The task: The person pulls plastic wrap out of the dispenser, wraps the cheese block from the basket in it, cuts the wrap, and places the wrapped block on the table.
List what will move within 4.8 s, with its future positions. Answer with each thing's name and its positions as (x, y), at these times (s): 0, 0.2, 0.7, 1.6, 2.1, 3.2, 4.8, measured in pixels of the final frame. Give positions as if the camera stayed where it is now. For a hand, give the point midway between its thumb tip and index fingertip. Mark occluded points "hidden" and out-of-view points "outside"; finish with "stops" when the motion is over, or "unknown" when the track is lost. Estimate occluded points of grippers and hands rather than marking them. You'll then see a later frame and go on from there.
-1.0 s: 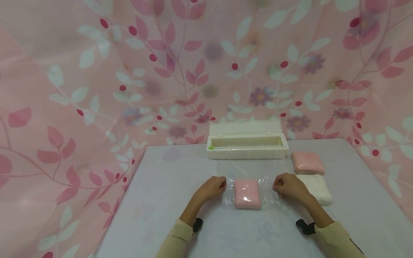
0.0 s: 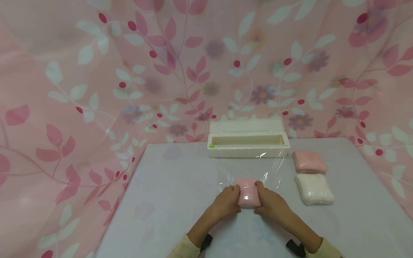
pink block with a brown spot: (248, 193) (248, 192) (248, 171) (246, 163) stops
clear plastic wrap sheet: (250, 184) (249, 184) (249, 168) (247, 162) stops
left hand: (239, 204) (238, 200) (238, 169) (229, 155) (213, 150) stops
right hand: (255, 199) (254, 195) (255, 167) (255, 157) (258, 151) (229, 149) unknown

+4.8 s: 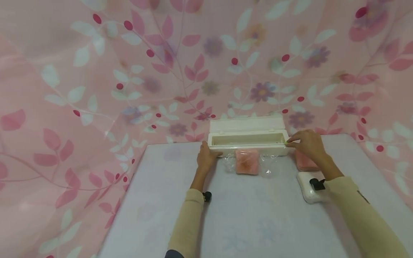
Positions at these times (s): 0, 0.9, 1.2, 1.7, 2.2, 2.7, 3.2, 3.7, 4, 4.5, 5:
pink block with a brown spot: (247, 162) (247, 162) (247, 162) (247, 162) (248, 164) (249, 166) (249, 167) (249, 171) (249, 184) (248, 203) (250, 206)
clear plastic wrap sheet: (249, 162) (250, 160) (249, 161) (249, 162) (249, 164) (249, 166) (250, 167) (249, 172) (249, 186) (248, 207) (250, 210)
left hand: (214, 150) (219, 151) (220, 154) (226, 160) (235, 171) (233, 170) (233, 170) (235, 166) (240, 171) (248, 187) (242, 186)

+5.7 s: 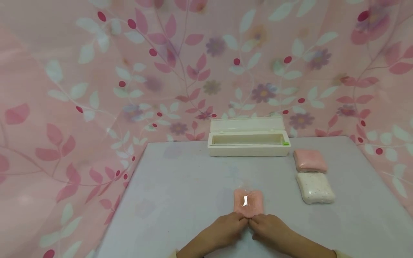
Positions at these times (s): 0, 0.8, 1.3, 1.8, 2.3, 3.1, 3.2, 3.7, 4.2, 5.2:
left hand: (244, 231) (245, 221) (243, 213) (242, 209) (248, 215) (263, 218) (263, 219) (244, 209) (240, 209) (242, 219)
right hand: (251, 234) (248, 225) (253, 215) (248, 212) (251, 218) (270, 194) (272, 194) (272, 196) (262, 206) (253, 223)

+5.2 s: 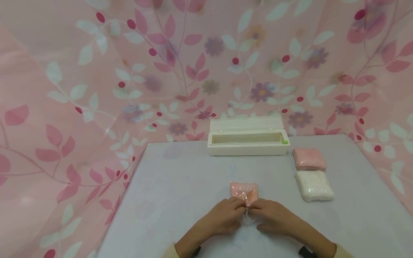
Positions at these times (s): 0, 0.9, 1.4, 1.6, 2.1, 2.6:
left hand: (241, 217) (238, 204) (239, 194) (242, 192) (241, 201) (240, 204)
right hand: (252, 222) (252, 209) (252, 203) (250, 198) (246, 202) (250, 207)

